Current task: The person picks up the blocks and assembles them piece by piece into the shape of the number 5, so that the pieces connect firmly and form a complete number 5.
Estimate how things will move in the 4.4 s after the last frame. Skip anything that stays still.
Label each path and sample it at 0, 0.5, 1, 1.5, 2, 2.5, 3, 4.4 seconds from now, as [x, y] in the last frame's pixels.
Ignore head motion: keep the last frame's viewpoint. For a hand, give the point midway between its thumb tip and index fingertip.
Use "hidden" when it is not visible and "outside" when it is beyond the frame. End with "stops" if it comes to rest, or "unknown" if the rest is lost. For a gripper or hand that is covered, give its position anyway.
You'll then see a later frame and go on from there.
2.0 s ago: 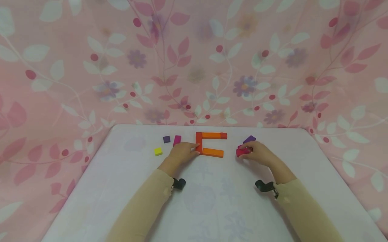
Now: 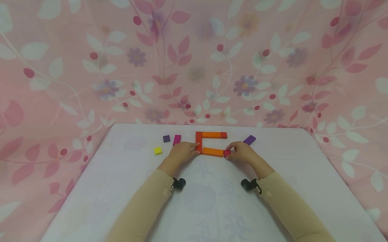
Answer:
right hand: [225, 155] [225, 155] [225, 155] [229, 152] [239, 150] [243, 151] [233, 154] [229, 155]

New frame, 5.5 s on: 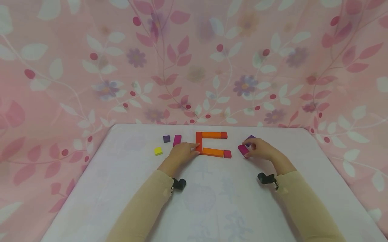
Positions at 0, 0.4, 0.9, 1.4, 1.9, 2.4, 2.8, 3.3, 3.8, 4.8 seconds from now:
magenta rectangular block: [244, 150] [244, 150] [244, 151] [243, 158] [239, 163] [236, 166] [234, 166] [232, 166] stops
right hand: [243, 150] [244, 152] [243, 152] [241, 159] [238, 165] [235, 169] [232, 169] [230, 168] [229, 166] [231, 163]

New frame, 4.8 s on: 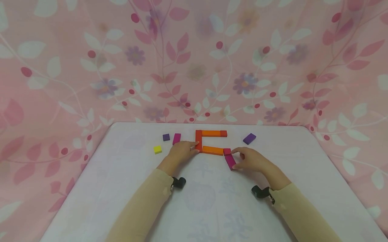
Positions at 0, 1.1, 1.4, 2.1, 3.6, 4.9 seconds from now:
left hand: [197, 149] [197, 148] [197, 148] [198, 148] [197, 148] [188, 143]
right hand: [231, 162] [231, 163] [231, 163] [231, 163] [232, 152] [239, 149]

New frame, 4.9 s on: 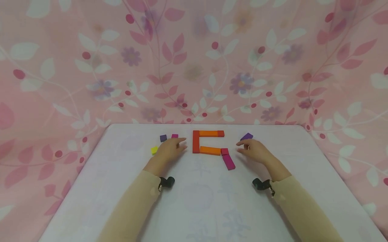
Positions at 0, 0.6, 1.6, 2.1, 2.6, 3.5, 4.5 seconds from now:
magenta rectangular block: [175, 136] [175, 136] [174, 138] [173, 140] [174, 146] [179, 159] [190, 168]
purple rectangular block: [247, 137] [246, 138] [247, 138] [247, 138] [246, 142] [246, 155] [246, 170]
left hand: [185, 144] [174, 139] [174, 140] [173, 143] [173, 149] [179, 162] [189, 173]
right hand: [236, 149] [243, 142] [247, 139] [247, 139] [246, 143] [247, 157] [246, 173]

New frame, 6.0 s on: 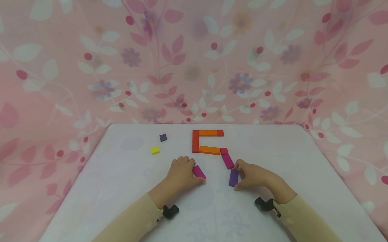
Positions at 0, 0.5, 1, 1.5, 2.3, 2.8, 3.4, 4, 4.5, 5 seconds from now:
magenta rectangular block: [199, 173] [200, 175] [203, 180] [208, 184] [211, 185] stops
left hand: [199, 175] [197, 176] [200, 180] [204, 186] [207, 188] stops

